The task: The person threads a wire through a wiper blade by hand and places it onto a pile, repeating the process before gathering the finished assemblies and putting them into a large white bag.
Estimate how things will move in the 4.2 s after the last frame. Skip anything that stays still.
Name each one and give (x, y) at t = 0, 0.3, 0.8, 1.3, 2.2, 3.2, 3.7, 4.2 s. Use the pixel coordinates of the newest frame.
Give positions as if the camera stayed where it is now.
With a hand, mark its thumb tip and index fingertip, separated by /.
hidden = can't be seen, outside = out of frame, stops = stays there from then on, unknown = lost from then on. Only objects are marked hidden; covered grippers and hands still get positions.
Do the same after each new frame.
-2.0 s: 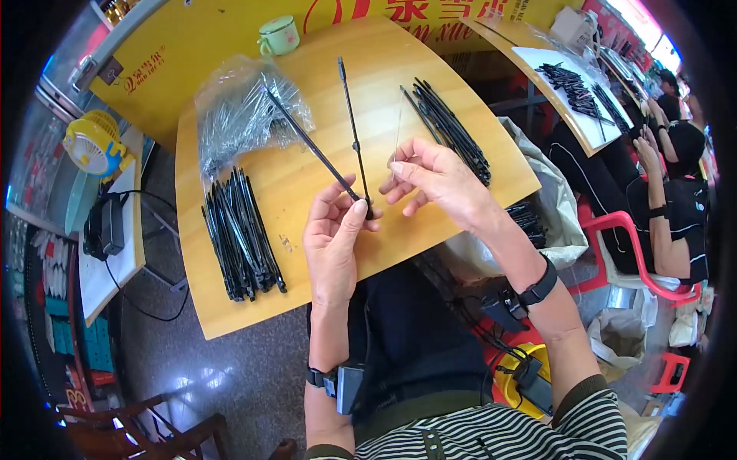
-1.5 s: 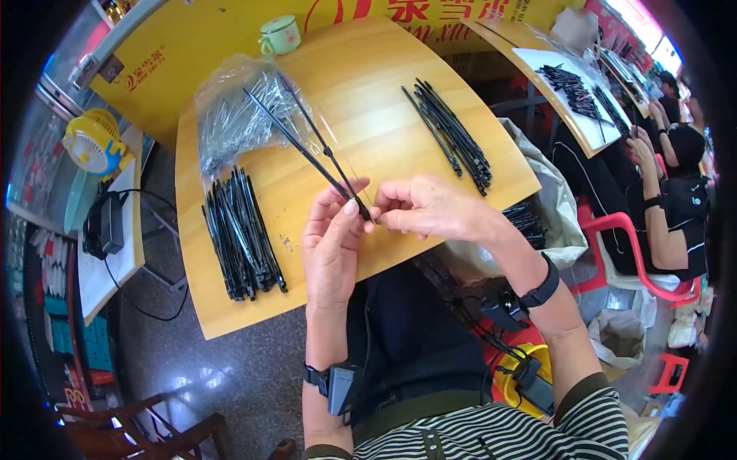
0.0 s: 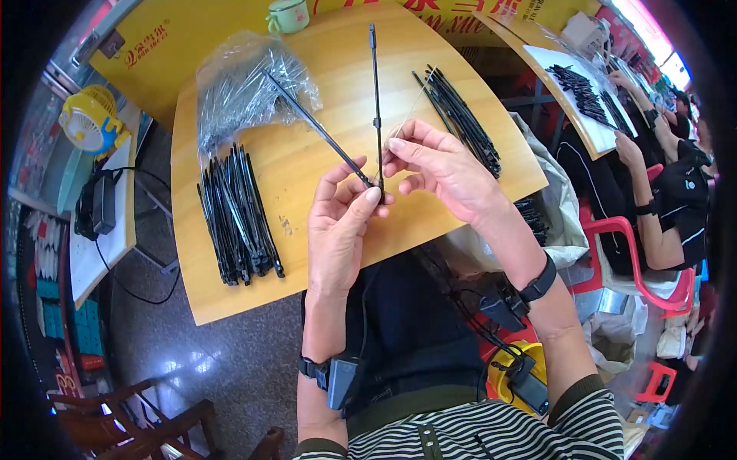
black hinged wiper blade: (378, 129) (383, 128) (392, 131) (412, 141) (394, 157) (363, 161) (355, 157) (270, 177)
thin silver wire: (402, 127) (401, 123) (387, 147) (397, 115) (399, 141) (371, 134) (359, 133) (271, 162)
left hand: (375, 190)/(362, 162) (374, 192)/(363, 161) (378, 194)/(369, 163) (373, 189)/(371, 172) (374, 187)/(375, 180) (364, 181)/(369, 179) (357, 184)/(359, 180) (280, 198)/(267, 174)
right hand: (399, 139)/(392, 148) (395, 143)/(393, 153) (392, 147)/(388, 153) (396, 135)/(392, 142) (392, 142)/(388, 150) (368, 162)/(367, 163) (358, 165)/(362, 164) (454, 137)/(474, 101)

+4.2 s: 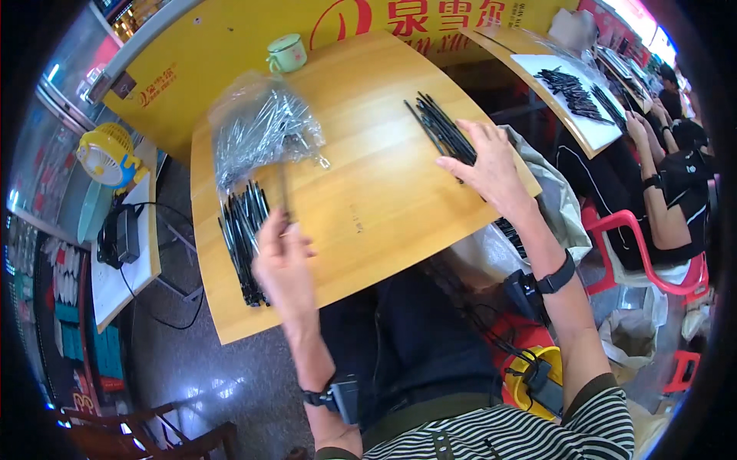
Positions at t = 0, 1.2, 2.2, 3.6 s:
black hinged wiper blade: hidden hidden (368, 178) (309, 177)
left hand: (295, 228)/(281, 207) (395, 213)/(398, 199) (397, 189)/(402, 172) (330, 194)/(343, 190)
right hand: (447, 158)/(463, 122) (429, 162)/(440, 157) (411, 175)/(410, 181) (349, 167)/(354, 166)

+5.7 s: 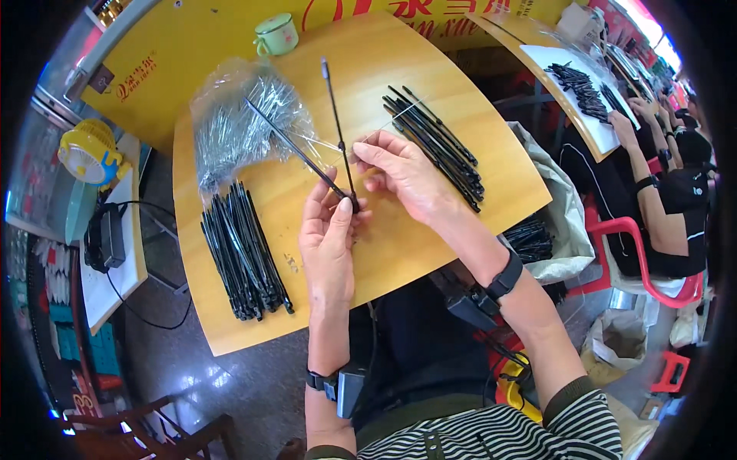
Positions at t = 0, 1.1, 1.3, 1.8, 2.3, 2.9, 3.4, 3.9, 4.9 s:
black hinged wiper blade: (342, 149) (350, 135) (348, 135) (344, 135) (369, 140) (353, 155) (347, 156) (347, 160) (350, 146)
thin silver wire: (386, 125) (365, 135) (364, 137) (361, 142) (372, 126) (354, 134) (346, 123) (352, 129) (357, 120)
right hand: (361, 147)/(358, 152) (358, 157)/(350, 169) (357, 159)/(349, 168) (357, 159)/(351, 170) (363, 153)/(356, 163) (363, 152)/(352, 161) (361, 152)/(347, 152) (360, 151)/(345, 153) (368, 139)/(351, 149)

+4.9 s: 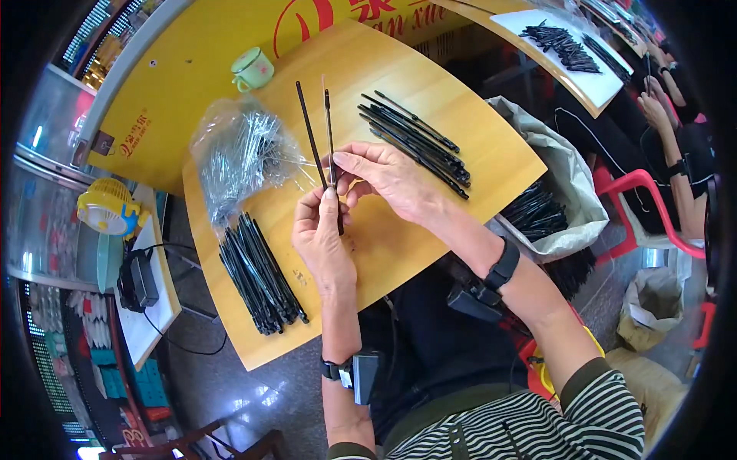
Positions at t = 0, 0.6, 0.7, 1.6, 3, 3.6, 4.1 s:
black hinged wiper blade: (328, 163) (330, 168) (327, 172) (325, 182) hidden hidden hidden
thin silver wire: (329, 138) (332, 144) (329, 147) (327, 161) hidden hidden hidden
black hinged wiper blade: hidden hidden hidden hidden (407, 172) (349, 170) (325, 177)
left hand: (328, 192)/(331, 191) (330, 189)/(331, 187) (329, 189)/(331, 187) (328, 191)/(328, 190) (342, 238)/(341, 223) (366, 218)/(356, 205) (343, 225)/(331, 214)
right hand: (341, 154)/(331, 166) (336, 169)/(335, 174) (336, 173)/(334, 176) (330, 177)/(337, 180) (423, 185)/(424, 169) (362, 188)/(364, 176) (331, 165)/(340, 159)

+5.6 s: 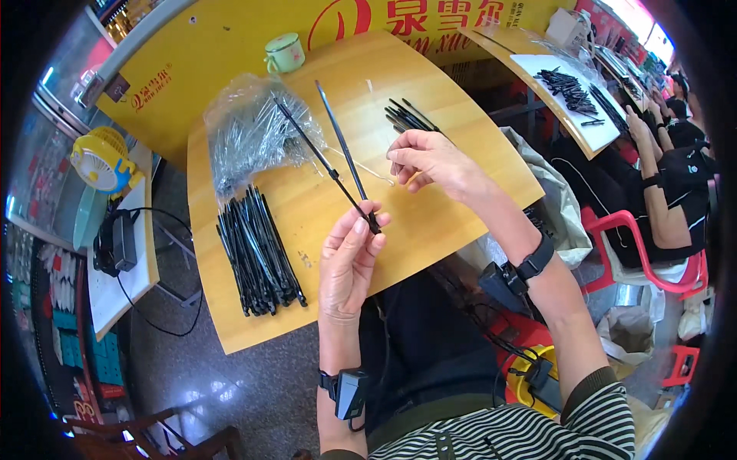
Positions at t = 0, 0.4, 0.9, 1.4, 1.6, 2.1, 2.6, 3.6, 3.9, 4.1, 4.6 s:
black hinged wiper blade: (336, 176) (344, 173) (366, 169) (376, 167) (375, 167) (383, 166) (417, 175) (416, 185) (420, 179) (413, 177) (404, 170)
thin silver wire: (381, 129) (399, 141) (400, 148) (398, 154) (397, 153) (402, 155) (399, 155) (389, 172) (392, 150) (391, 141) (405, 161)
left hand: (360, 223)/(365, 201) (366, 222)/(367, 205) (376, 222)/(360, 207) (381, 221)/(351, 198) (382, 220)/(351, 197) (374, 217)/(350, 197) (377, 216)/(355, 194) (377, 219)/(365, 197) (372, 215)/(364, 200) stops
right hand: (395, 155)/(394, 160) (401, 153)/(396, 158) (391, 173)/(387, 178) (391, 179)/(390, 184) (390, 178)/(388, 183) (396, 172)/(393, 178) (394, 176)/(390, 183) (390, 175)/(391, 182) (391, 173)/(388, 177) (397, 180)/(389, 181) (401, 160)/(397, 165)

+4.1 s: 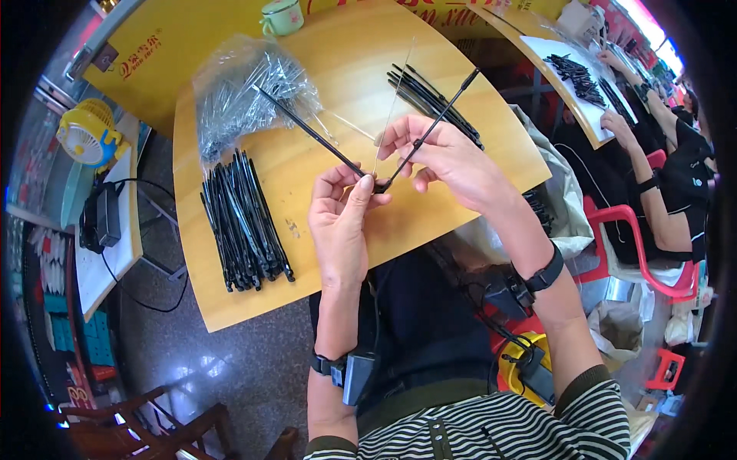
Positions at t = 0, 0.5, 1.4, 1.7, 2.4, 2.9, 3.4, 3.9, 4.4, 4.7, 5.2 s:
black hinged wiper blade: (416, 145) (406, 135) (378, 150) (364, 158) (367, 159) (366, 159) (203, 216) hidden hidden hidden hidden
thin silver wire: (394, 103) (409, 126) (390, 117) (372, 122) (374, 125) (376, 132) (205, 207) hidden hidden hidden hidden
black hinged wiper blade: hidden hidden hidden hidden hidden hidden hidden hidden (445, 105) (379, 120) (316, 135)
left hand: (366, 179)/(359, 167) (371, 181)/(363, 171) (377, 185)/(376, 180) (369, 179)/(370, 176) (367, 181)/(370, 175) (367, 179)/(367, 175) (217, 235)/(210, 233) (252, 219)/(240, 210) (396, 173)/(399, 169) (399, 164)/(402, 156) (351, 159)/(355, 157)
right hand: (399, 147)/(389, 147) (405, 123)/(400, 130) (391, 141)/(383, 145) (375, 156)/(374, 156) (372, 161)/(379, 160) (416, 137)/(423, 125) (452, 141)/(467, 124) (456, 138)/(466, 125) (473, 128)/(478, 129) (428, 149)/(422, 152) (384, 133)/(386, 141)

